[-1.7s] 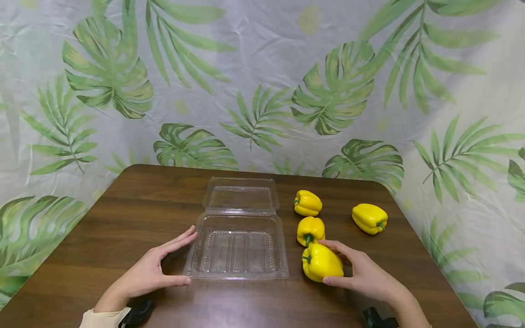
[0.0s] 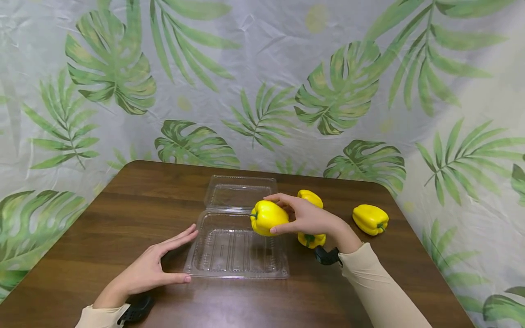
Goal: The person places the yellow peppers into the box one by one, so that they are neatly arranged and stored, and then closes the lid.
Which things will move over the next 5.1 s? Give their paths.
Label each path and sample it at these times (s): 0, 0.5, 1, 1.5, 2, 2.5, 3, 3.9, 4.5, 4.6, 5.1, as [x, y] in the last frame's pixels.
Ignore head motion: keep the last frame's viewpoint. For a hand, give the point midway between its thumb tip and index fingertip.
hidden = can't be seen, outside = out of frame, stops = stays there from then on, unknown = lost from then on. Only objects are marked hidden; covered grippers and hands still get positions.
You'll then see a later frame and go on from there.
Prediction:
yellow bell pepper: [270, 219] [255, 219] [246, 221] [237, 224] [234, 227] [229, 231] [227, 234] [226, 235] [224, 232] stops
right hand: [271, 215] [256, 215] [246, 217] [237, 220] [232, 224] [227, 226] stops

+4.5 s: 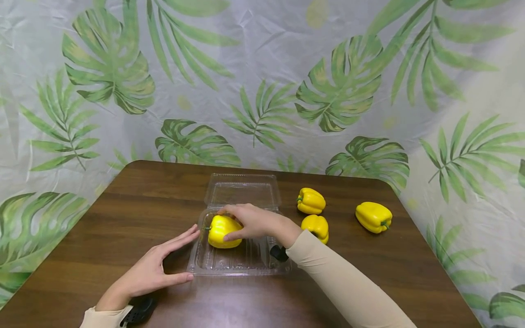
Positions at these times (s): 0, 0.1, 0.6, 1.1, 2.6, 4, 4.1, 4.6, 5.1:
right hand: [225, 225] [225, 226] [227, 226] [228, 224] [305, 222] [317, 230] [319, 230] stops

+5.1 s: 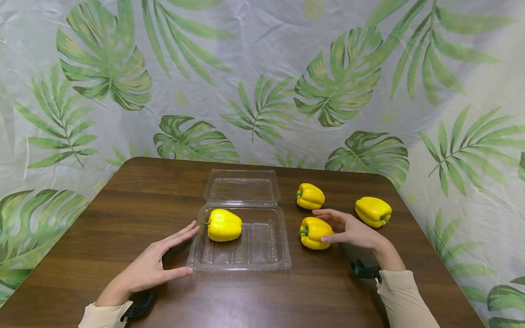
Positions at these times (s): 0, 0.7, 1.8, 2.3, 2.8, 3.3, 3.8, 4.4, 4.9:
yellow bell pepper: [316, 233] [316, 232] [318, 228] [316, 221] [313, 216] [304, 209] [296, 208] [288, 207] [279, 209]
right hand: [321, 224] [318, 225] [320, 220] [318, 214] [313, 209] [303, 203] [294, 200] [283, 200] [273, 203]

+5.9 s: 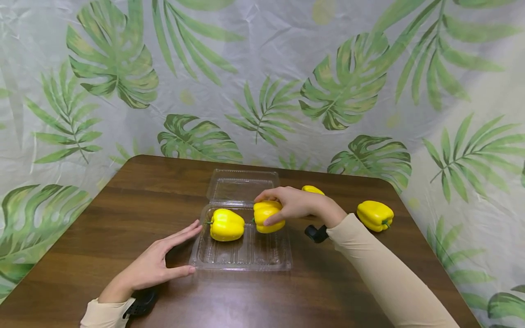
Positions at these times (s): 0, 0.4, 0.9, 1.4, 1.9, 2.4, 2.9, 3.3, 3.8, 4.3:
yellow bell pepper: [269, 216] [265, 218] [262, 220] [258, 224] stops
right hand: [262, 212] [259, 214] [255, 217] [252, 221] [251, 224] [256, 224] stops

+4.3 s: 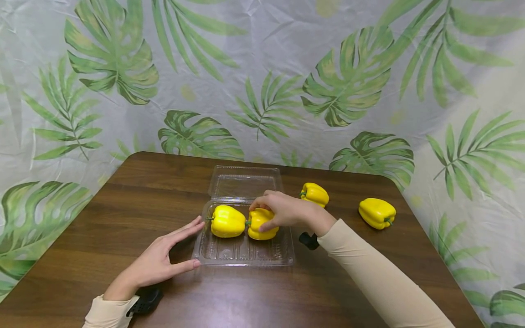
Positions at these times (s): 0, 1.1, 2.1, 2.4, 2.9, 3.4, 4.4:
right hand: [258, 220] [287, 184] [310, 188] [311, 189] [311, 190] [312, 191] [304, 191]

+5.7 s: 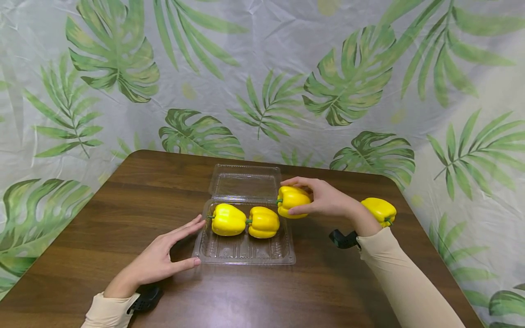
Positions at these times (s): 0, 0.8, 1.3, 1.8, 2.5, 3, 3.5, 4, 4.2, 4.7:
yellow bell pepper: [294, 201] [286, 208] [278, 215] [268, 222] [255, 234] [247, 239] [242, 241] stops
right hand: [288, 198] [280, 204] [270, 213] [261, 220] [247, 234] [240, 239] [235, 239] [236, 238] [238, 236] [242, 237]

